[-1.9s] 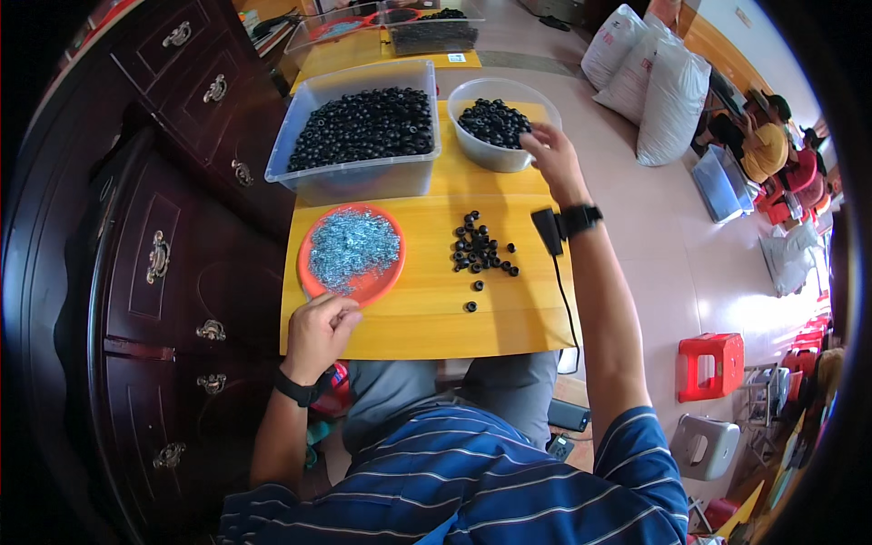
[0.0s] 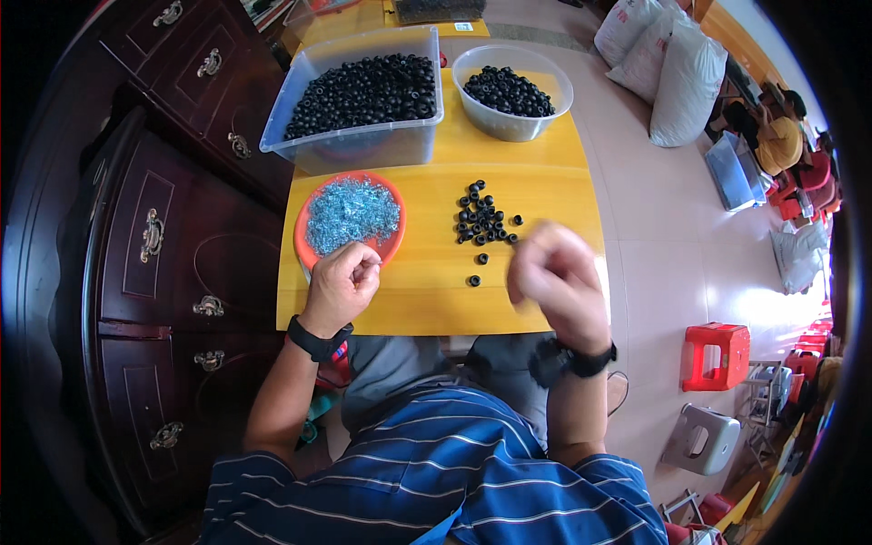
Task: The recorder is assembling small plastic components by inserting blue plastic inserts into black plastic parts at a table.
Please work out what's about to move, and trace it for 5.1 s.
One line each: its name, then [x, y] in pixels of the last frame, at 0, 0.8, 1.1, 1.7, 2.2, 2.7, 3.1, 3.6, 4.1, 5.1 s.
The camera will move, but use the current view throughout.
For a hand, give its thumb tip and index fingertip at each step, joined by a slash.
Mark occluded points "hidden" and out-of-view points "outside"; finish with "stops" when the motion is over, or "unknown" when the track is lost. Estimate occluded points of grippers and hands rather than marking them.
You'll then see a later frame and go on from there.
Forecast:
black round plastic shell: [474, 281] [474, 281] [474, 281] [474, 281] [474, 281] [474, 281] [474, 281] [473, 281] [475, 304] [471, 315]
small bluish spring: hidden hidden [414, 284] [439, 307] [433, 307] [510, 254] stops
left hand: [369, 267]/[370, 260] [383, 284]/[383, 278] [413, 291]/[413, 278] [436, 310]/[433, 301] [433, 301]/[424, 306] [419, 310]/[417, 312] [419, 316]/[417, 317] [422, 318]/[419, 318] [453, 305]/[451, 300] [468, 318]/[466, 306]
right hand: [530, 280]/[531, 283] [482, 247]/[480, 236] [457, 274]/[453, 273] [446, 298]/[441, 315] [438, 313]/[442, 315] [513, 259]/[518, 257] [513, 265]/[519, 260] [478, 291]/[482, 279] [479, 306]/[478, 296] [480, 307]/[468, 301]

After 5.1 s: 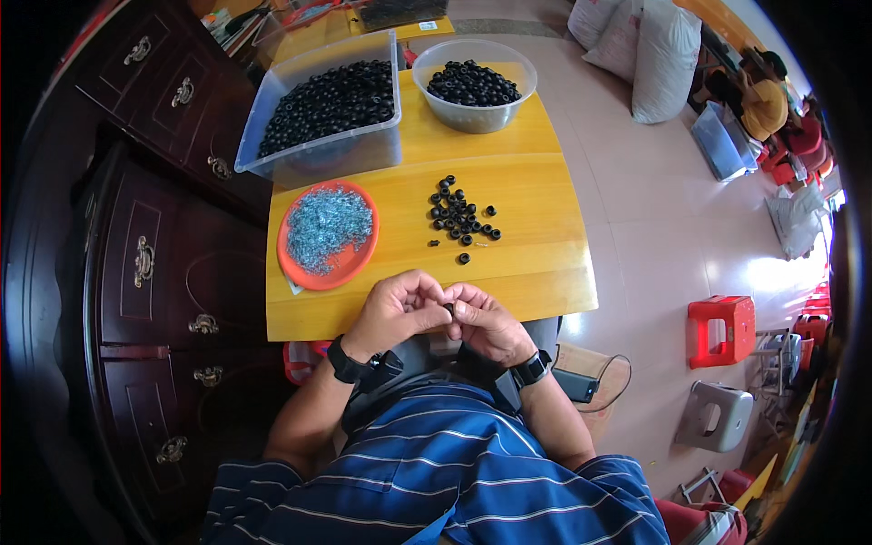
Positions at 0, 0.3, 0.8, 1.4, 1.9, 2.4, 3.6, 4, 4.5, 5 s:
black round plastic shell: [448, 311] [464, 291] [465, 286] [450, 295] [447, 300] [444, 313] [437, 320] [434, 326] [434, 313] [429, 316]
small black plastic plunger: [433, 243] [433, 243] [437, 252] [435, 296] [442, 300] hidden hidden hidden hidden hidden
left hand: [446, 314]/[443, 302] [428, 252]/[421, 242] [435, 257]/[430, 251] [439, 303]/[437, 290] [442, 309]/[435, 301] [446, 326]/[441, 308] [444, 339]/[442, 313] [441, 341]/[438, 320] [441, 329]/[439, 306] [436, 327]/[437, 305]
right hand: [459, 302]/[446, 297] [477, 285]/[456, 283] [477, 282]/[457, 279] [462, 288]/[446, 285] [460, 293]/[449, 288] [455, 304]/[443, 295] [448, 310]/[454, 307] [445, 317]/[452, 312] [446, 303]/[446, 301] [437, 301]/[432, 308]

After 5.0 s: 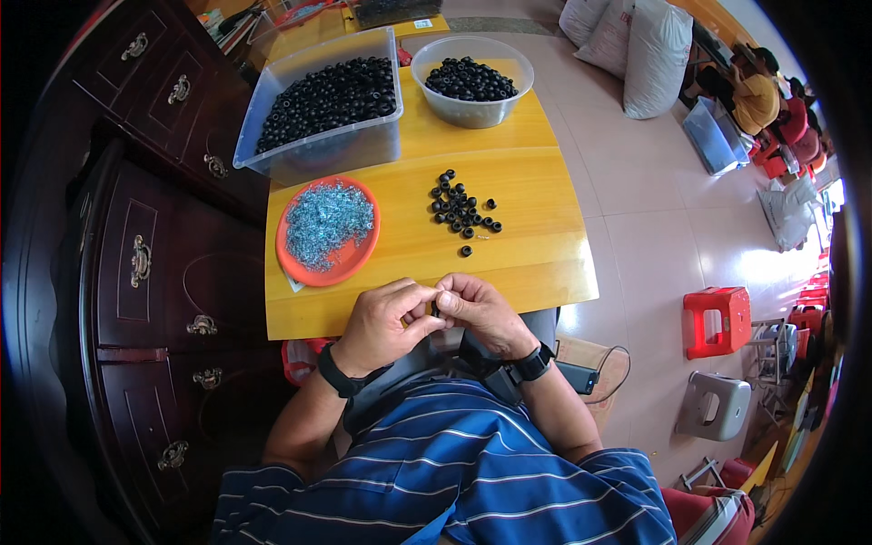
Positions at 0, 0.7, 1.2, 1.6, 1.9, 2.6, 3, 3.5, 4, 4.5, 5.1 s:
left hand: [441, 319]/[441, 297] [439, 316]/[437, 294] [438, 316]/[435, 294] [432, 310]/[427, 303] [427, 309]/[423, 300] [426, 307]/[429, 297] [429, 305]/[433, 296] [427, 317]/[423, 302] [429, 319]/[424, 311] [435, 332]/[433, 316] [437, 336]/[435, 314]
right hand: [442, 293]/[436, 301] [450, 292]/[436, 292] [447, 295]/[432, 293] [446, 294]/[435, 292] [445, 293]/[438, 296] [444, 286]/[434, 299] [447, 286]/[435, 301] [447, 291]/[436, 304] [445, 296]/[437, 308] [446, 310]/[434, 322] [450, 303]/[430, 323]

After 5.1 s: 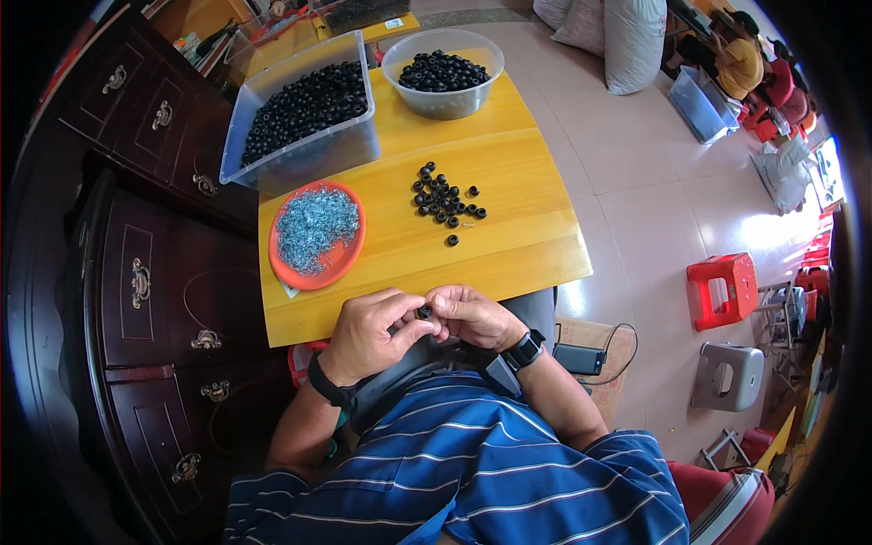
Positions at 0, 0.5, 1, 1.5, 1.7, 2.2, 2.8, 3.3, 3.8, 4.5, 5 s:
black round plastic shell: [424, 312] [420, 313] [411, 318] [413, 311] [413, 310] [411, 309] [416, 306] [417, 303] [437, 260] hidden hidden
left hand: [430, 327]/[426, 305] [424, 324]/[424, 302] [418, 333]/[416, 308] [415, 325]/[413, 299] [415, 322]/[415, 297] [414, 313]/[413, 300] [416, 310]/[417, 296] [418, 307]/[419, 291] [418, 308]/[415, 269] [411, 325]/[408, 311] [422, 332]/[420, 319]
right hand: [440, 293]/[423, 315] [426, 302]/[424, 313] [415, 318]/[411, 332] [427, 290]/[420, 314] [424, 296]/[416, 314] [423, 298]/[420, 315] [430, 297]/[422, 309] [427, 294]/[424, 307] [442, 258]/[439, 269] [569, 143]/[557, 129] [711, 280]/[714, 247]

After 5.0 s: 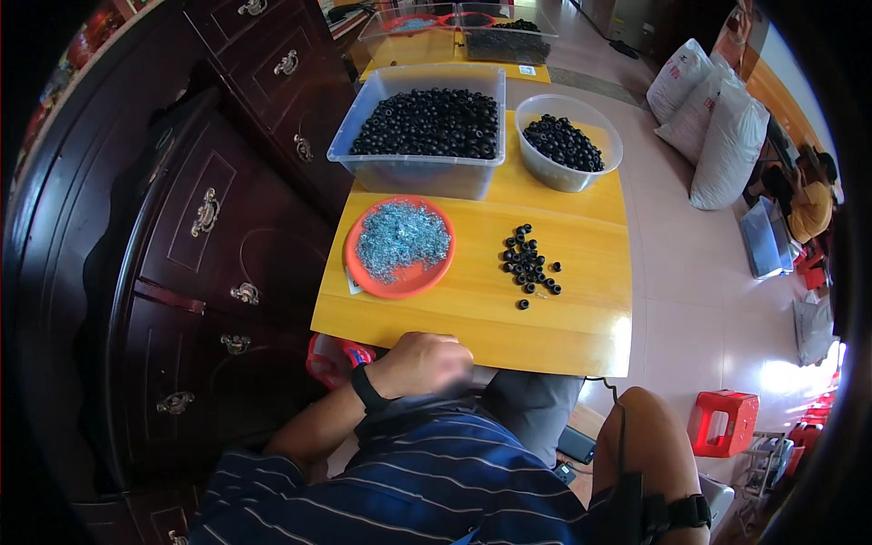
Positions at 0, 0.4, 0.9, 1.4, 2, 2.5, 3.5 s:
left hand: [465, 372]/[467, 360] [415, 303]/[411, 295] [407, 272]/[398, 271] [409, 272]/[401, 272] [420, 286]/[415, 285] [451, 328]/[446, 325] [508, 330]/[509, 324]
right hand: [731, 419]/[742, 399] [764, 435]/[790, 431] unknown

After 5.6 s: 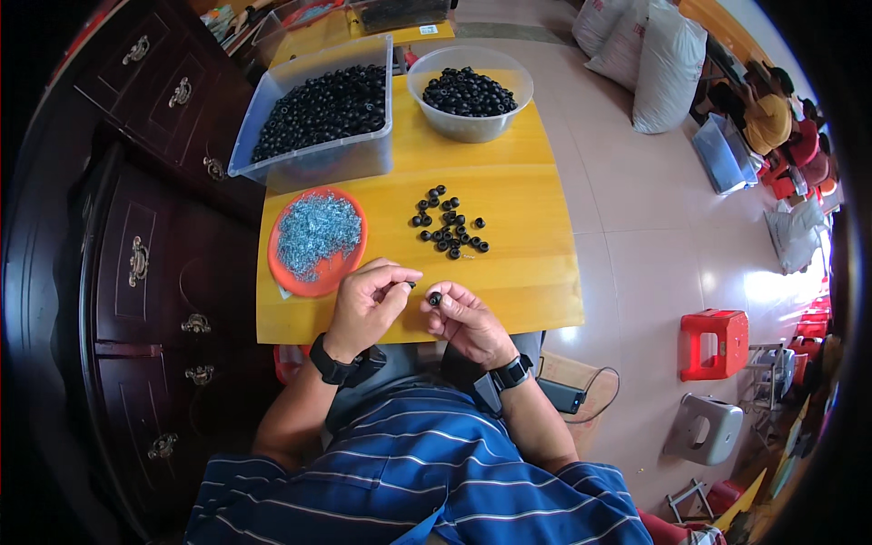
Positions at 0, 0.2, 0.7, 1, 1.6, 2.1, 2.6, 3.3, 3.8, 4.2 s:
black round plastic shell: [435, 298] [427, 301] [424, 301] [422, 300] [418, 312] [411, 314] [409, 314] [408, 314] hidden hidden
small black plastic plunger: [410, 285] [409, 293] [417, 302] [415, 301] hidden hidden hidden hidden hidden hidden
left hand: [402, 285]/[414, 280] [400, 297]/[407, 289] [413, 306]/[409, 298] [414, 308]/[409, 300] [418, 324]/[415, 308] [413, 326]/[412, 303] [414, 322]/[411, 305] [414, 327]/[410, 304] [373, 316]/[373, 309] [344, 294]/[342, 286]
right hand: [447, 296]/[431, 291] [439, 298]/[426, 294] [438, 299]/[424, 293] [435, 297]/[422, 293] [433, 302]/[421, 304] [423, 302]/[414, 317] [421, 306]/[412, 321] [423, 304]/[417, 320] [435, 182]/[433, 192] [465, 160]/[462, 153]

